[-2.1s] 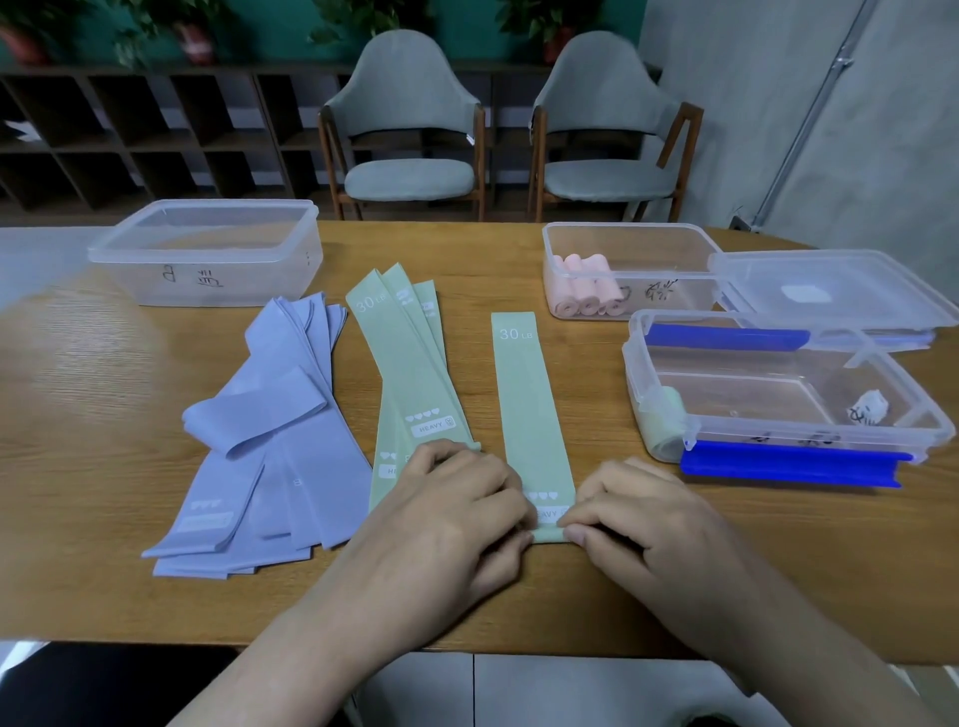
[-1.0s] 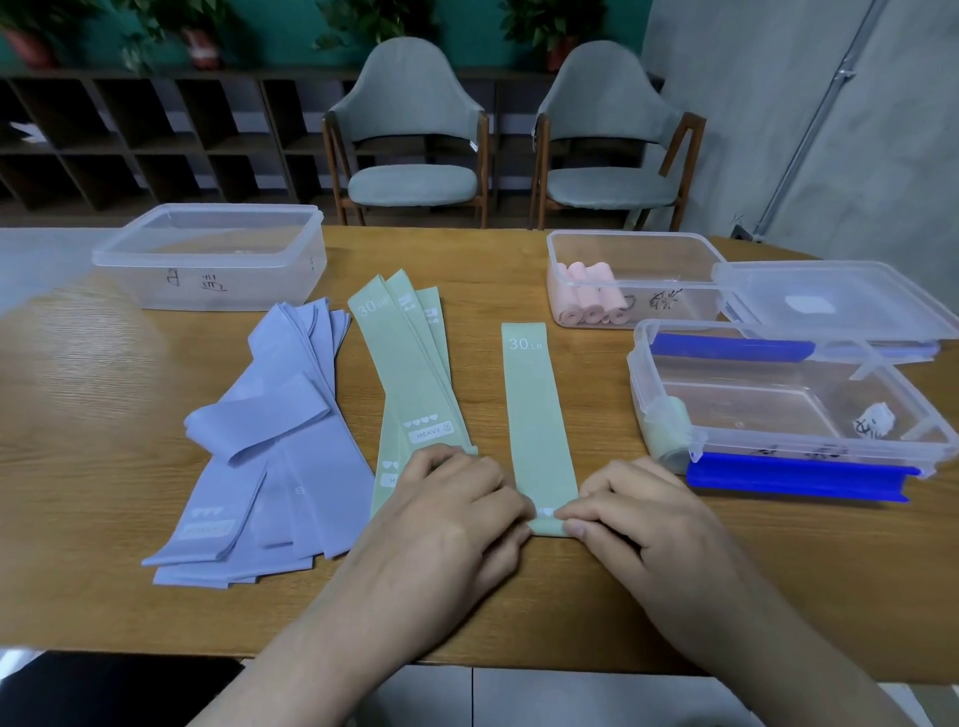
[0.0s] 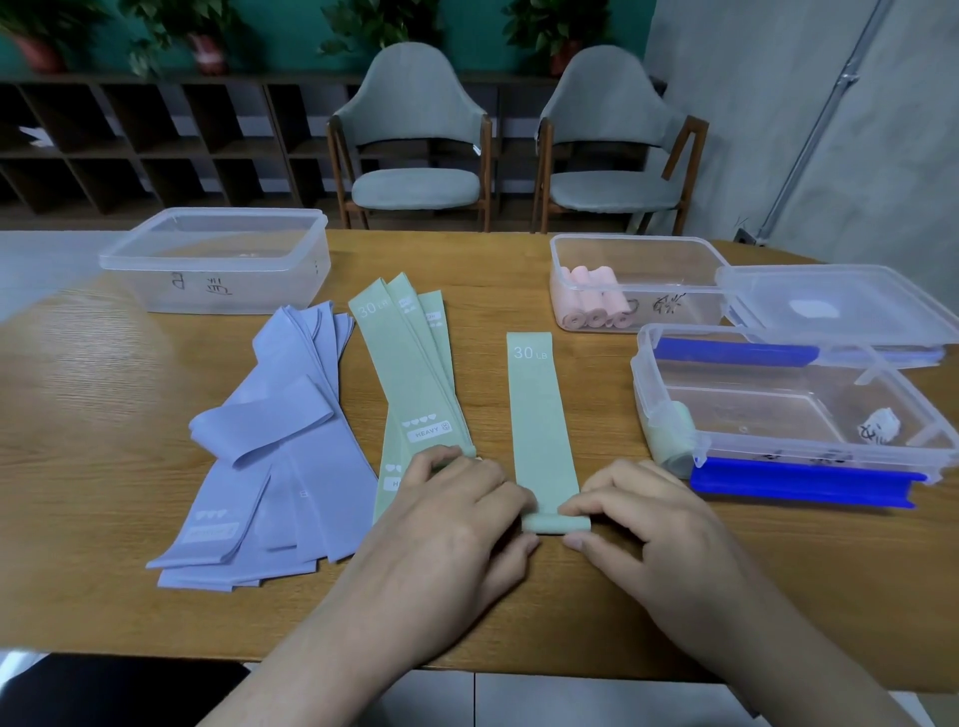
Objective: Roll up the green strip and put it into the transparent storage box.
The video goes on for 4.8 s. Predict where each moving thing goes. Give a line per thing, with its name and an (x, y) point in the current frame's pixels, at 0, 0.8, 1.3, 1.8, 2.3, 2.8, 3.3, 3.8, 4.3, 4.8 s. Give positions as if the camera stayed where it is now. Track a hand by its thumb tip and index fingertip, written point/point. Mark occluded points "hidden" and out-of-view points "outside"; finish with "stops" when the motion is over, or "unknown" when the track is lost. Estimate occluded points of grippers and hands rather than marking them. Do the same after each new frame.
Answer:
green resistance band: (541, 438) (540, 441) (544, 443) (542, 445) (543, 447) (545, 450) (543, 453) (542, 459) (543, 463) (541, 467)

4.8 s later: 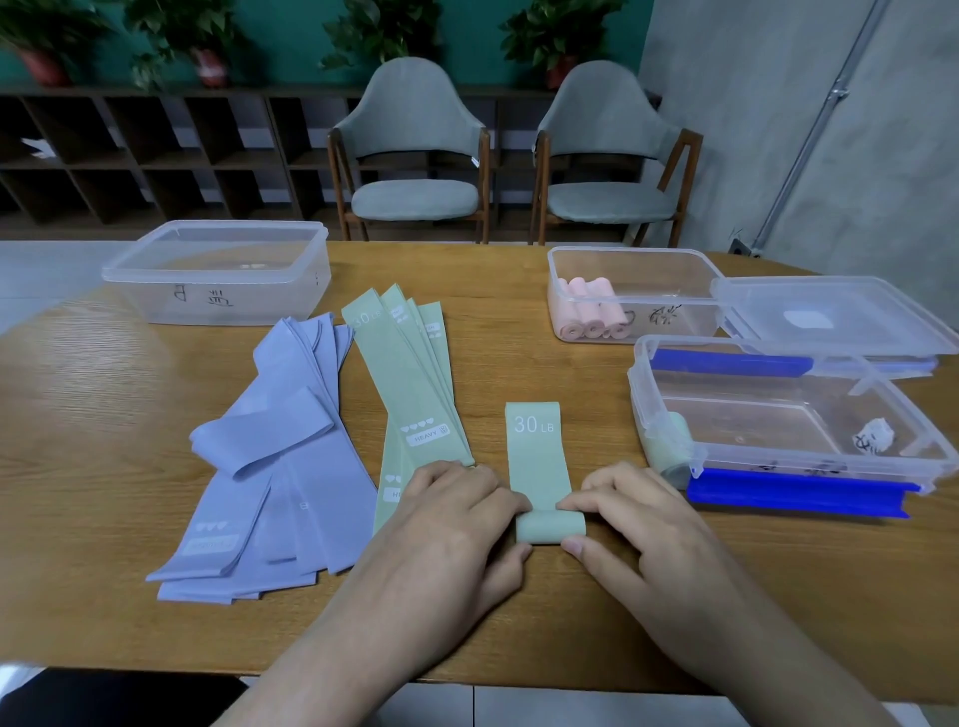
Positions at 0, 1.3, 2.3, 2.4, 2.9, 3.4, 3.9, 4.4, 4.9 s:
green resistance band: (539, 478) (543, 488) (544, 498) (546, 500) (547, 508) (549, 511) (551, 517) (552, 521) (555, 512)
left hand: (530, 544)/(530, 520) (533, 547)/(528, 520) (532, 550)/(528, 518) (529, 546)/(527, 517) (533, 545)/(529, 520) (531, 546)/(530, 516) (533, 545)/(531, 509) (531, 540)/(532, 506) (527, 514)/(534, 501)
right hand: (569, 544)/(552, 518) (567, 546)/(553, 519) (568, 550)/(548, 513) (568, 556)/(549, 508) (565, 555)/(549, 511) (566, 558)/(552, 512) (564, 555)/(554, 515) (570, 549)/(556, 517) (566, 521)/(556, 500)

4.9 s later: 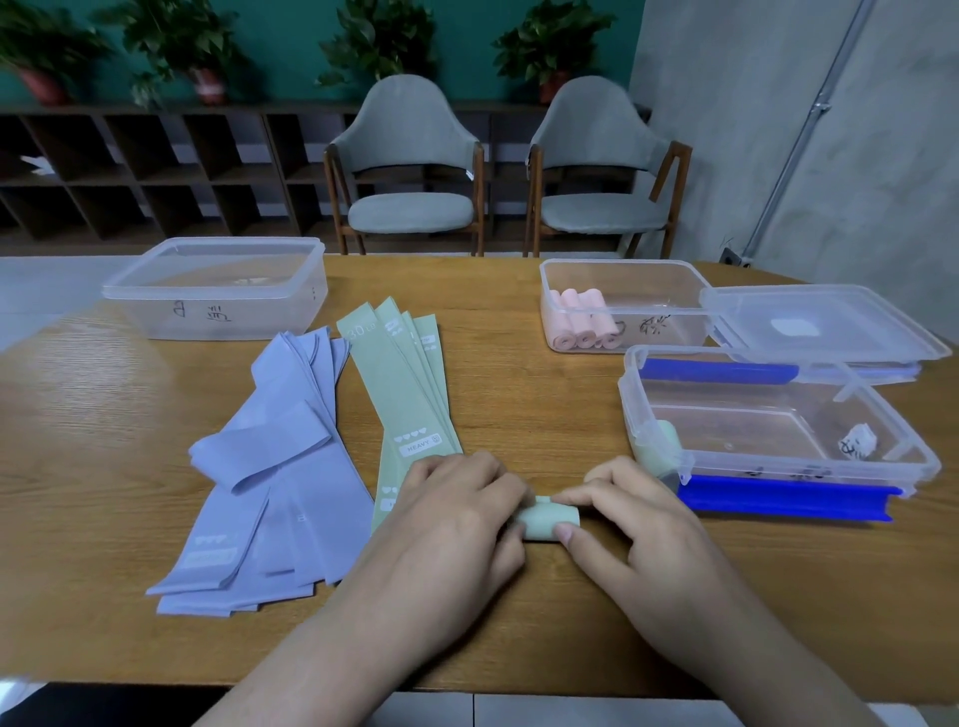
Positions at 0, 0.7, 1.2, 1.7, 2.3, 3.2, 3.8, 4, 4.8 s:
green resistance band: (547, 520) (556, 482) (573, 493) (676, 443) (726, 421) (706, 444) (714, 453) stops
green resistance band: (402, 399) (402, 399) (402, 399) (402, 399) (402, 399) (402, 399) (402, 399) (402, 399) (358, 352)
left hand: (520, 523)/(527, 510) (544, 485)/(560, 437) (547, 496)/(569, 456) (645, 415)/(661, 382) (678, 435)/(663, 382) (696, 445)/(674, 382) (591, 382)/(601, 367) (413, 386)/(429, 383) (385, 372)/(422, 403)
right hand: (558, 529)/(549, 509) (551, 506)/(543, 467) (558, 512)/(560, 474) (670, 451)/(662, 413) (717, 419)/(738, 419) (700, 430)/(731, 451) (620, 319)/(621, 349) (460, 430)/(445, 415) (423, 387)/(394, 381)

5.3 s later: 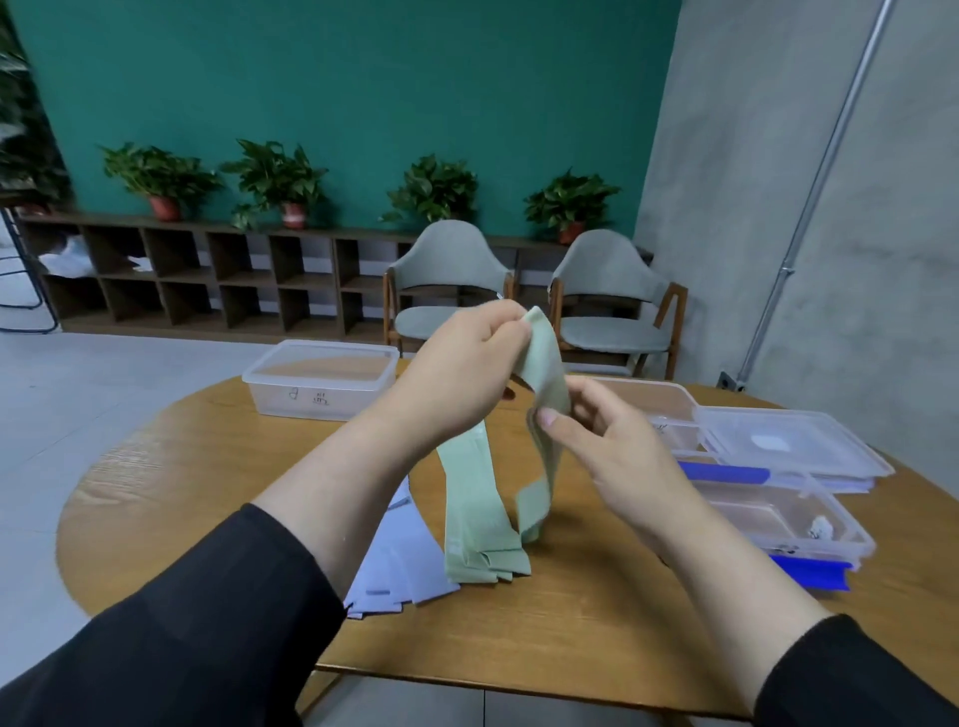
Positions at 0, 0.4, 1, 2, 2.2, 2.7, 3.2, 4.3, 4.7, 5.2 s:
green resistance band: (545, 412) (583, 462) (575, 533) (573, 525) (575, 524) (572, 520) (570, 519) (567, 509) (568, 514) (569, 517)
left hand: (518, 321)/(523, 359) (570, 279)/(564, 307) (563, 537)/(556, 550) (567, 627)/(559, 613) (567, 616)/(561, 616) (564, 593)/(556, 605) (560, 592)/(550, 606) (560, 577)/(552, 580) (561, 569)/(554, 583) (558, 580)/(555, 580)
right hand: (543, 415)/(535, 389) (582, 464)/(574, 456) (579, 541)/(588, 504) (596, 631)/(596, 631) (598, 620)/(597, 632) (596, 612)/(584, 617) (591, 600)/(586, 607) (586, 585)/(577, 587) (588, 592)/(579, 584) (587, 593)/(578, 580)

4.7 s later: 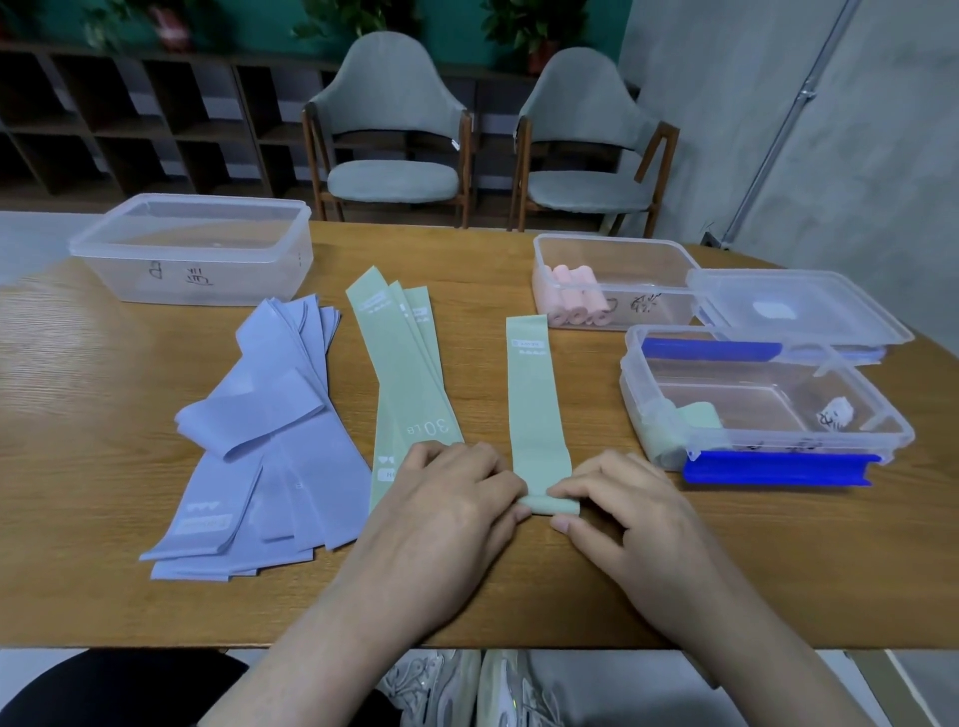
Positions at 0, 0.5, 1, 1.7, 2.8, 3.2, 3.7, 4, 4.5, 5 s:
green resistance band: (535, 418) (536, 423) (537, 426) (541, 432) (539, 437) (541, 440) (542, 445) (542, 448) (541, 454) (542, 458)
left hand: (525, 491)/(517, 501) (521, 502)/(518, 498) (524, 506)/(519, 499) (522, 502)/(518, 497) (522, 514)/(521, 492) (524, 512)/(522, 487) (524, 505)/(520, 488) (522, 506)/(517, 490) stops

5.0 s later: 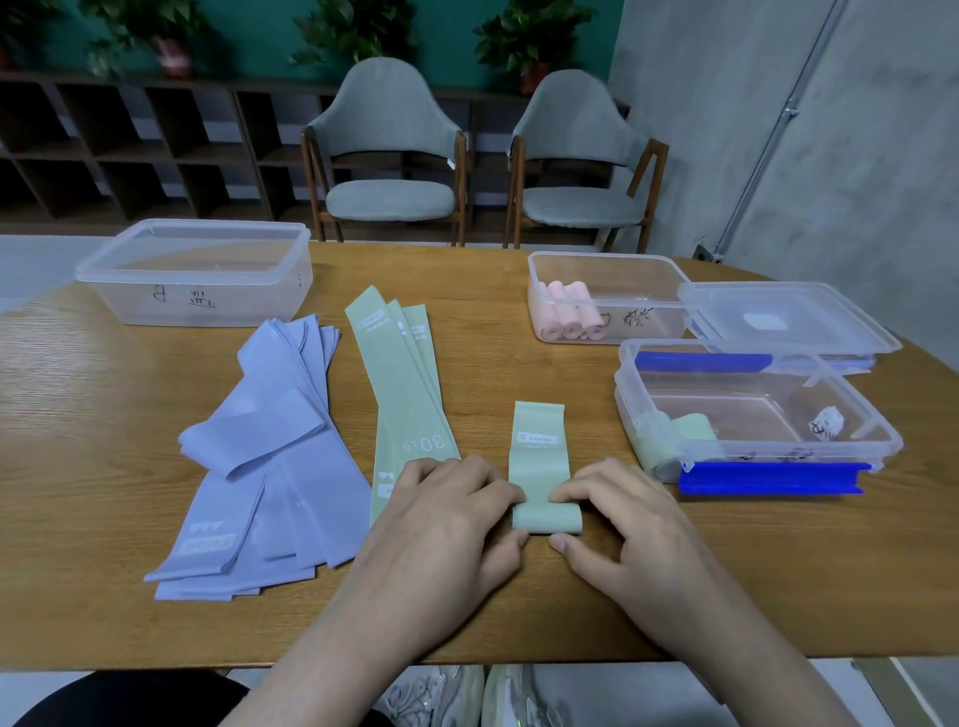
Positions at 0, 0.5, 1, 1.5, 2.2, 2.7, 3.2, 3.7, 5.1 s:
green resistance band: (539, 472) (541, 477) (544, 482) (541, 488) (542, 493) (545, 501) (545, 506) (548, 510) (594, 467)
left hand: (523, 527)/(522, 504) (523, 526)/(522, 504) (524, 527)/(520, 503) (528, 536)/(522, 503) (526, 524)/(521, 502) (528, 532)/(520, 500) (527, 535)/(524, 501) (528, 529)/(524, 502) (581, 482)/(598, 430)
right hand: (556, 539)/(550, 507) (556, 537)/(549, 508) (557, 535)/(551, 509) (557, 537)/(547, 506) (556, 537)/(549, 508) (555, 535)/(550, 506) (554, 537)/(548, 507) (557, 535)/(551, 505) (583, 500)/(585, 451)

